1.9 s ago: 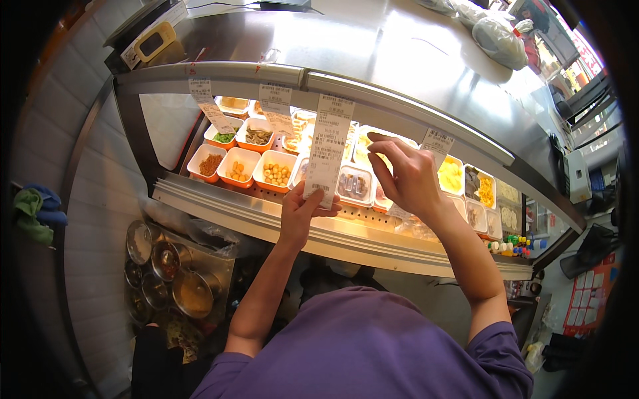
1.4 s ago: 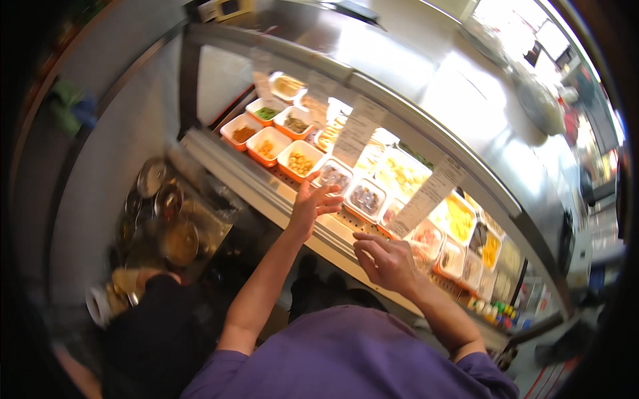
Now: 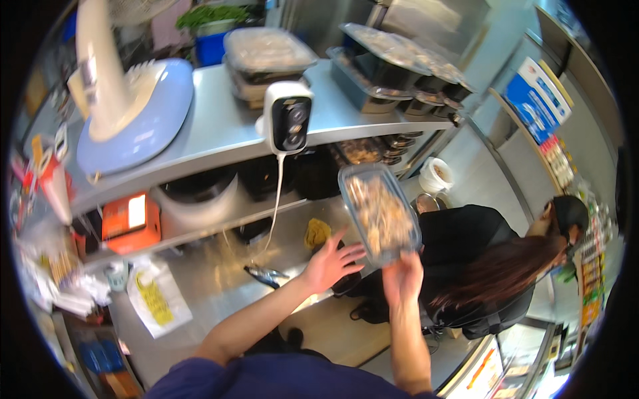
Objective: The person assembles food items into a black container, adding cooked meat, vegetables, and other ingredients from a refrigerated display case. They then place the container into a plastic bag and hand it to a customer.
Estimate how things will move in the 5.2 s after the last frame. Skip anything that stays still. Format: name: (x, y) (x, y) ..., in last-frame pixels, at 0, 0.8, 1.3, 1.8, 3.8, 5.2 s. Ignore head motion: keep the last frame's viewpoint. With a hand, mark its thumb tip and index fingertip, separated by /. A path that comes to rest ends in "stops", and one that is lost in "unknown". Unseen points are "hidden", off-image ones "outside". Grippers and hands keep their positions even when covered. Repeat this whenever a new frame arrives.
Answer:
black food container with cooked meat: (379, 214) (234, 344) (178, 340) (169, 327) hidden hidden
clear plastic container lid: (379, 212) (225, 354) (155, 343) (148, 326) hidden hidden
left hand: (329, 242)/(357, 239) (204, 324)/(220, 316) (148, 317)/(159, 313) (144, 299)/(160, 299) unknown
right hand: (405, 252)/(402, 235) (202, 337)/(182, 328) (134, 323)/(126, 316) (139, 305)/(140, 293) outside unknown

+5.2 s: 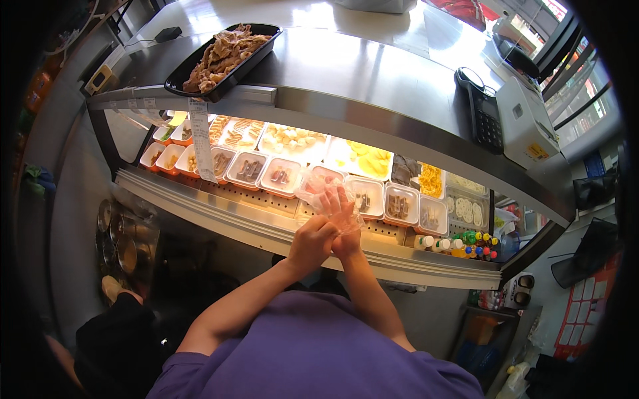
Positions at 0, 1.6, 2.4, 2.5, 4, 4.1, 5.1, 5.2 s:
black food container with cooked meat: (224, 61) (235, 59) (211, 260) (221, 255) (314, 126) (312, 127) (322, 156) (322, 161)
bunch of green vegetable strips: hidden hidden hidden hidden (301, 123) (302, 125) (309, 147) (306, 161)
left hand: (335, 236)/(334, 235) (172, 65)/(175, 71) (175, 287)/(165, 283) (186, 282)/(177, 278) (296, 147)/(290, 145) (295, 148)/(289, 147) (298, 167)/(292, 164) (302, 170)/(298, 166)
right hand: (353, 201)/(337, 186) (316, 207)/(322, 198) (330, 129)/(332, 128) (329, 124)/(332, 122) (309, 115)/(308, 112) (309, 117)/(307, 114) (261, 133)/(262, 129) (261, 140)/(262, 137)

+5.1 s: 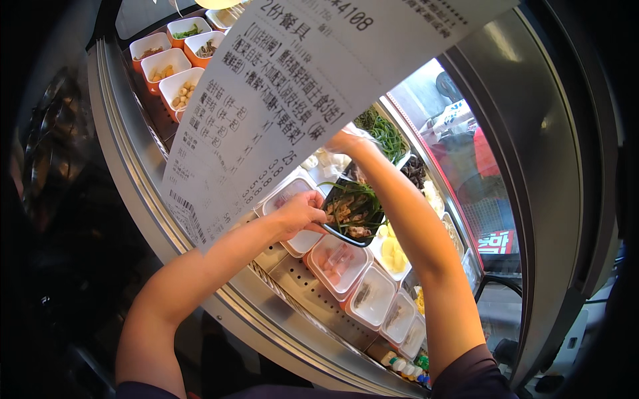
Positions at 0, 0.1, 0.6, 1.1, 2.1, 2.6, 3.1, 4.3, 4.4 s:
black food container with cooked meat: (353, 209) (347, 215) (347, 228) (356, 196) (347, 203) (361, 187) (364, 189) (302, 279) (260, 314)
bunch of green vegetable strips: (361, 202) (342, 215) (347, 207) (352, 198) (352, 199) (363, 188) (367, 186) (320, 273) (285, 312)
handful of black wood ear mushrooms: hidden hidden hidden hidden (398, 166) (419, 174) (371, 198) (287, 299) (251, 335)
left hand: (328, 219)/(321, 208) (328, 224)/(325, 212) (331, 227)/(328, 217) (332, 216)/(324, 210) (325, 212)/(321, 203) (337, 208)/(332, 199) (339, 209)/(332, 201) (241, 307)/(234, 293) (192, 342)/(188, 326)
right hand: (308, 130)/(313, 126) (294, 134)/(297, 132) (312, 142)/(319, 145) (359, 199)/(365, 206) (404, 178)/(415, 164) (428, 178)/(431, 173) (384, 208)/(388, 188) (396, 250)/(398, 241) (385, 262)/(387, 253)

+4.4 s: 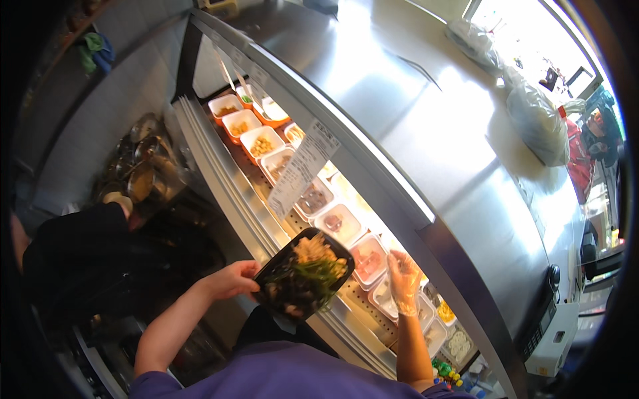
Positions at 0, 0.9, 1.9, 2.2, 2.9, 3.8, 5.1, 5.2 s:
black food container with cooked meat: (303, 274) (265, 28) (272, 25) stops
bunch of green vegetable strips: (316, 271) (284, 20) (295, 16) stops
handful of black wood ear mushrooms: (295, 289) (259, 30) hidden hidden hidden (261, 24) stops
white tray of tofu cubes: (362, 128) (362, 128) (362, 128) (362, 128) (368, 132) (203, 204) (196, 169) (198, 168)
left hand: (258, 289)/(258, 279) (223, 38)/(242, 29) (235, 126)/(239, 140) (269, 201)/(268, 198) (266, 196)/(265, 190) (148, 231)/(162, 225) (143, 183)/(155, 182) (143, 181)/(156, 180)
right hand: (389, 257)/(391, 252) (284, 243)/(287, 234) (297, 59)/(313, 28) (343, 194)/(345, 195) (382, 152)/(383, 152) (256, 231)/(259, 231) (208, 179)/(205, 154) (211, 168)/(208, 145)

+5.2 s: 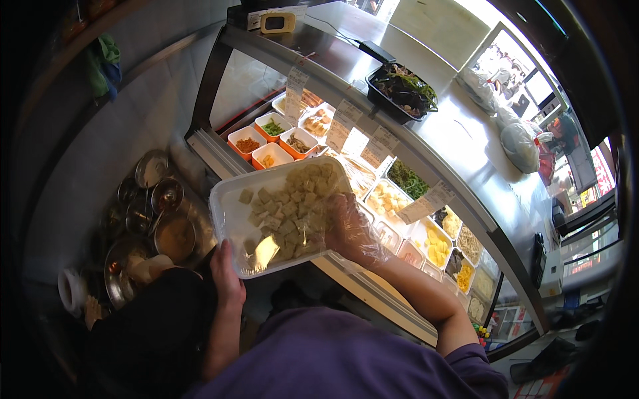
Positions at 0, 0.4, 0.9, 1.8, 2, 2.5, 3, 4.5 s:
white tray of tofu cubes: (283, 215) (286, 217) (287, 215) (274, 216) (288, 211) (278, 211) (288, 215) (293, 238)
handful of pale tofu cubes: hidden (339, 212) (412, 83) stops
handful of pale tofu cubes: hidden hidden hidden hidden hidden hidden (393, 163) (418, 77)
left hand: (223, 242)/(231, 237) (227, 242)/(235, 236) (217, 240)/(227, 233) (208, 244)/(215, 234) (218, 237)/(224, 231) (236, 258)/(220, 236) (219, 242)/(226, 238) (239, 260)/(240, 252)
right hand: (327, 217)/(327, 196) (337, 222)/(332, 215) (409, 93)/(406, 92) (413, 98)/(411, 93) (357, 209)/(355, 197) (320, 202)/(318, 196) (387, 164)/(393, 166) (357, 265)/(354, 264)

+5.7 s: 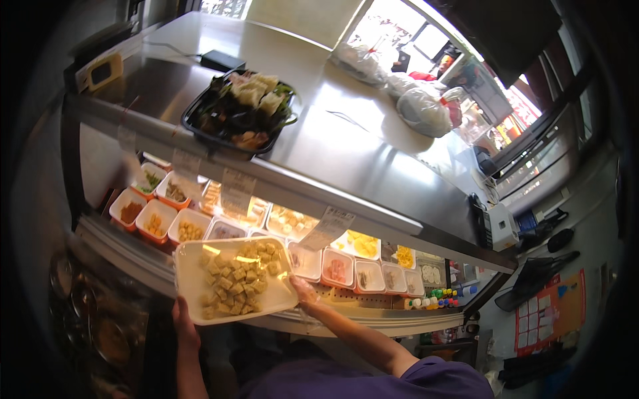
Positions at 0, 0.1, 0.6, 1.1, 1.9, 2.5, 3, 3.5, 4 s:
white tray of tofu cubes: (236, 279) (237, 257) (287, 221) (261, 170) hidden hidden hidden hidden hidden
paper order receipt: (186, 173) (186, 173) (186, 173) (186, 173) (186, 173) (182, 179) (176, 179) (162, 167) (162, 167)
paper order receipt: (130, 155) (130, 155) (130, 155) (130, 155) (130, 155) (130, 155) (130, 155) (130, 155) (122, 184)
left hand: (176, 295)/(185, 284) (184, 281)/(185, 272) (217, 280)/(210, 275) (217, 282)/(210, 277) (251, 296)/(246, 290) (179, 173)/(185, 169) (178, 148)/(187, 155) (134, 165)/(142, 174) (125, 191)/(136, 181)
right hand: (287, 279)/(285, 276) (287, 264)/(287, 262) (303, 199)/(299, 203) (283, 174)/(282, 176) (287, 275)/(257, 284) (285, 308)/(274, 307) (249, 325)/(246, 308) (254, 321)/(254, 304) (267, 319)/(265, 305)

